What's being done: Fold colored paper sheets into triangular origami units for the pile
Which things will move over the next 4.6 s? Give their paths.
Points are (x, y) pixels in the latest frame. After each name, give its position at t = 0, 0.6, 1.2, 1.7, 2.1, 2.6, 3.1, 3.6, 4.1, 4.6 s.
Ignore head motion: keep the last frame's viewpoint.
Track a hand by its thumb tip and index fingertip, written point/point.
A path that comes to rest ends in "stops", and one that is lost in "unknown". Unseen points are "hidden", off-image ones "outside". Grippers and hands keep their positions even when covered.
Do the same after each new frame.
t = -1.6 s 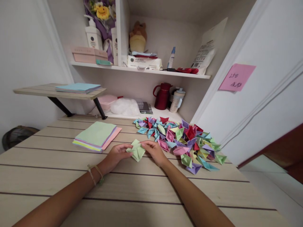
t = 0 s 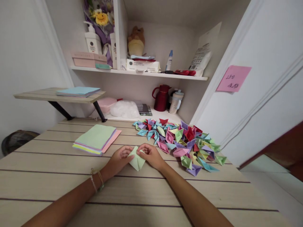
light green paper folded into an origami boat: (137, 159) (135, 152) (133, 156) (133, 156) (133, 155) (134, 155) (133, 150) (132, 156) (132, 152) (134, 153)
left hand: (134, 157)/(133, 152) (133, 154)/(132, 151) (135, 156)/(133, 159) (135, 159)/(134, 151) (136, 160)/(135, 155) (134, 160)/(135, 154) (131, 159)/(134, 147) (131, 158)/(133, 149) (130, 151)/(129, 149) (131, 153)/(132, 152)
right hand: (138, 154)/(138, 152) (139, 152)/(137, 148) (138, 155)/(135, 158) (137, 156)/(133, 153) (136, 157)/(132, 152) (138, 155)/(132, 151) (136, 154)/(133, 150) (135, 157)/(132, 152) (136, 151)/(132, 146) (138, 148)/(136, 150)

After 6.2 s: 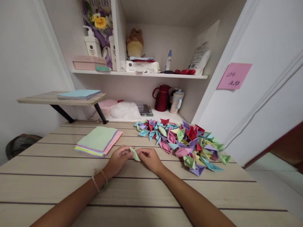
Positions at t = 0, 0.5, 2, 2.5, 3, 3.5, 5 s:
left hand: (133, 154)/(134, 151) (134, 154)/(134, 151) (136, 156)/(137, 149) (135, 156)/(133, 151) (135, 157)/(132, 148) (133, 156)/(130, 145) (132, 150)/(128, 142)
right hand: (138, 154)/(134, 156) (138, 155)/(132, 155) (139, 154)/(133, 150) (136, 154)/(136, 148) (135, 154)/(135, 154) (136, 156)/(135, 156) (152, 193)/(149, 187)

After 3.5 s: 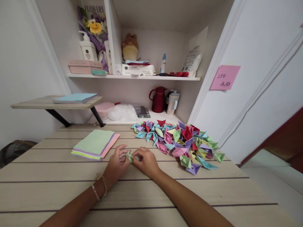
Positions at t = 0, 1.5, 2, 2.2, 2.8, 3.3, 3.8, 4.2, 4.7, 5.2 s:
light green paper folded into an origami boat: (129, 156) (129, 154) (130, 153) (131, 151) (130, 155) (174, 128) hidden hidden hidden hidden
light green square paper sheet: (94, 141) (94, 141) (94, 141) (94, 141) (94, 141) (96, 139) (101, 140) (136, 154) (137, 147) (136, 145)
left hand: (131, 158)/(127, 147) (129, 152)/(125, 144) (129, 153)/(126, 149) (130, 154)/(126, 149) (130, 156)/(127, 147) (110, 148)/(104, 143) (108, 146)/(106, 149) (127, 160)/(129, 162) (128, 155)/(129, 150) (128, 155)/(127, 157)
right hand: (133, 159)/(132, 158) (146, 192)/(144, 187) unknown

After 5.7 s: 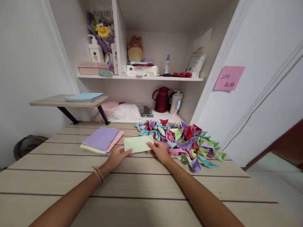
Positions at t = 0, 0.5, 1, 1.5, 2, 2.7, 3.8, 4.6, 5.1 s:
light green square paper sheet: (139, 144) (135, 143) (134, 148) (134, 143) (139, 145) (141, 147) (139, 144) (139, 149) (139, 151)
left hand: (133, 151)/(132, 153) (127, 144)/(124, 142) (132, 149)/(132, 148) (135, 154)/(132, 151) (134, 153)/(136, 144) (134, 154)/(134, 146) (135, 154)/(133, 149) (135, 153)/(132, 142) (137, 157)/(136, 154)
right hand: (148, 144)/(148, 147) (145, 149)/(141, 146) (142, 160)/(139, 147) (144, 151)/(145, 151) (144, 151)/(143, 151) (143, 159)/(141, 143) (145, 149)/(146, 151) (144, 152)/(144, 153) (143, 154)/(149, 154)

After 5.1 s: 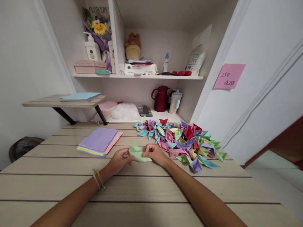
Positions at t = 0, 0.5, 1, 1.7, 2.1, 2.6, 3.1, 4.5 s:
light green square paper sheet: (138, 153) (137, 156) (139, 156) (138, 160) (138, 162) (138, 164) (137, 154) (136, 151)
left hand: (135, 159)/(135, 156) (134, 157)/(135, 155) (135, 160)/(135, 158) (133, 154)/(136, 156) (133, 154)/(135, 156) (135, 157)/(135, 158) (134, 160)/(134, 152) (131, 151)/(130, 149)
right hand: (142, 156)/(148, 156) (143, 157)/(140, 157) (142, 155)/(143, 157) (143, 157)/(138, 155) (140, 157)/(134, 154) (139, 160)/(134, 152) (142, 154)/(138, 150) (138, 154)/(139, 146)

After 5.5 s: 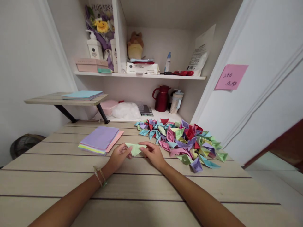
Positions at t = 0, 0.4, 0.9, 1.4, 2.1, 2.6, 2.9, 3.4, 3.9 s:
left hand: (133, 148)/(131, 152) (131, 147)/(133, 148) (133, 149)/(131, 143) (131, 148)/(129, 143) (132, 149)/(129, 144) (134, 154)/(132, 145) (134, 153)/(133, 151) (133, 151)/(134, 149) (132, 150)/(131, 152)
right hand: (141, 149)/(139, 146) (141, 149)/(140, 145) (143, 147)/(141, 141) (143, 147)/(142, 143) (144, 145)/(141, 144) (143, 146)/(140, 141) (142, 147)/(137, 147) (138, 152)/(135, 150) (140, 155)/(134, 151)

